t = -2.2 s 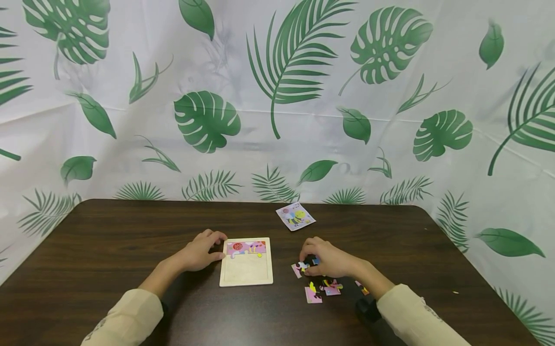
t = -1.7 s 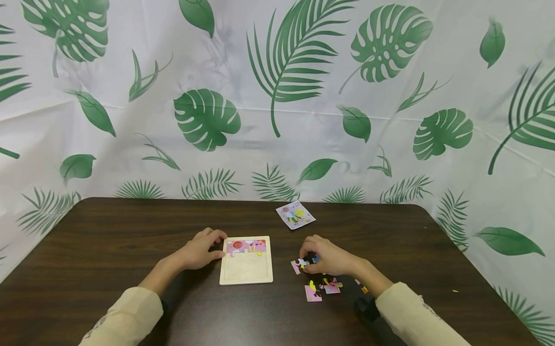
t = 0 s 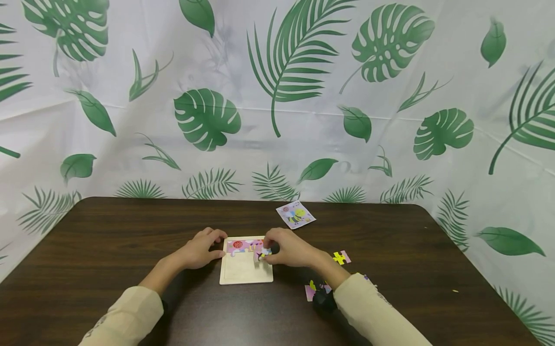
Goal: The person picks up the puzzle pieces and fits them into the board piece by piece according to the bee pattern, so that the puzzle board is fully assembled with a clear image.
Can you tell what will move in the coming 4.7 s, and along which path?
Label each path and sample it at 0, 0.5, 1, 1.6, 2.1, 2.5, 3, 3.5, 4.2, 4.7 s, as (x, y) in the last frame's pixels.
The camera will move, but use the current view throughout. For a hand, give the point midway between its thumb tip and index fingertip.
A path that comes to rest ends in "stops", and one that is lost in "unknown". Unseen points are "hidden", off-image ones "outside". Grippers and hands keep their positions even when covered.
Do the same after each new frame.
pink puzzle piece with white wing and bee tail: (262, 254) (244, 257) (235, 256) stops
right hand: (267, 255) (251, 258) (241, 259) (240, 259) (239, 260) (241, 260) (241, 261) (241, 261) (251, 255) (271, 251)

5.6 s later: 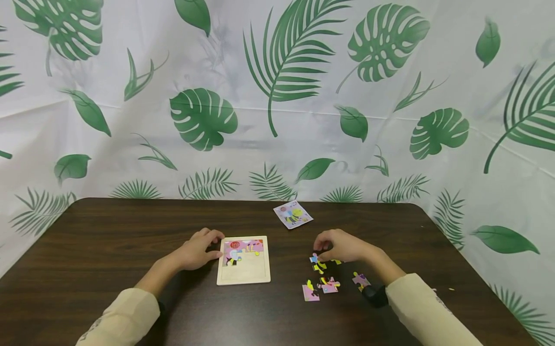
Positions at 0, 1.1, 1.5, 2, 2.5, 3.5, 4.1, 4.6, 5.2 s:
right hand: (319, 255) (323, 264) (323, 264) (323, 263) (323, 262) (326, 265) (325, 268) (325, 265) (323, 258)

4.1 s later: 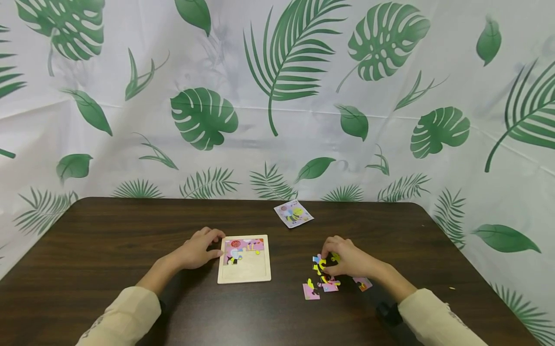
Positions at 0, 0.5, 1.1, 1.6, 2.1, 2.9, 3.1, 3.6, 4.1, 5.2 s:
blue, yellow and black striped puzzle piece: (319, 264) (319, 262) (317, 256) (308, 251) (291, 249) (260, 254) (253, 254) (244, 257) stops
right hand: (326, 266) (325, 264) (323, 257) (314, 252) (297, 250) (265, 256) (259, 256) (250, 258) stops

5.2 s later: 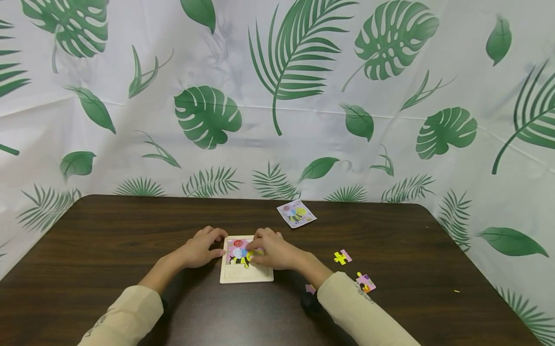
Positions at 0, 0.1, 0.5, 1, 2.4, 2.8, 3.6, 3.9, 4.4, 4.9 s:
right hand: (252, 257) (252, 257) (252, 257) (252, 257) (294, 246) (327, 247) (348, 255) stops

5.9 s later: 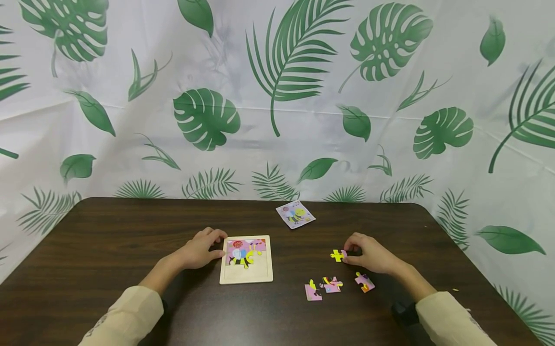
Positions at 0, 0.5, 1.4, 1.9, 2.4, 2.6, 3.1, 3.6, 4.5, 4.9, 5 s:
yellow and pink bee face puzzle piece: (339, 255) (336, 251) (302, 245) (276, 249) (262, 256) (258, 256) stops
right hand: (347, 256) (344, 253) (309, 246) (284, 249) (270, 255) (268, 256) (267, 257) stops

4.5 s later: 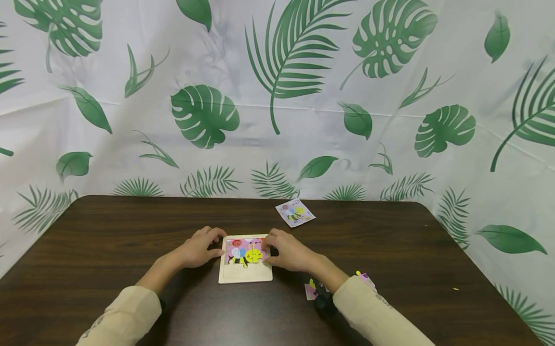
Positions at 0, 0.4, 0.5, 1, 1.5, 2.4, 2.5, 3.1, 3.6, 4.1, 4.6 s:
right hand: (266, 257) (263, 258) (262, 258) (261, 258) (260, 257) (261, 256) (262, 256) (261, 256) (266, 255) (284, 260) (308, 274)

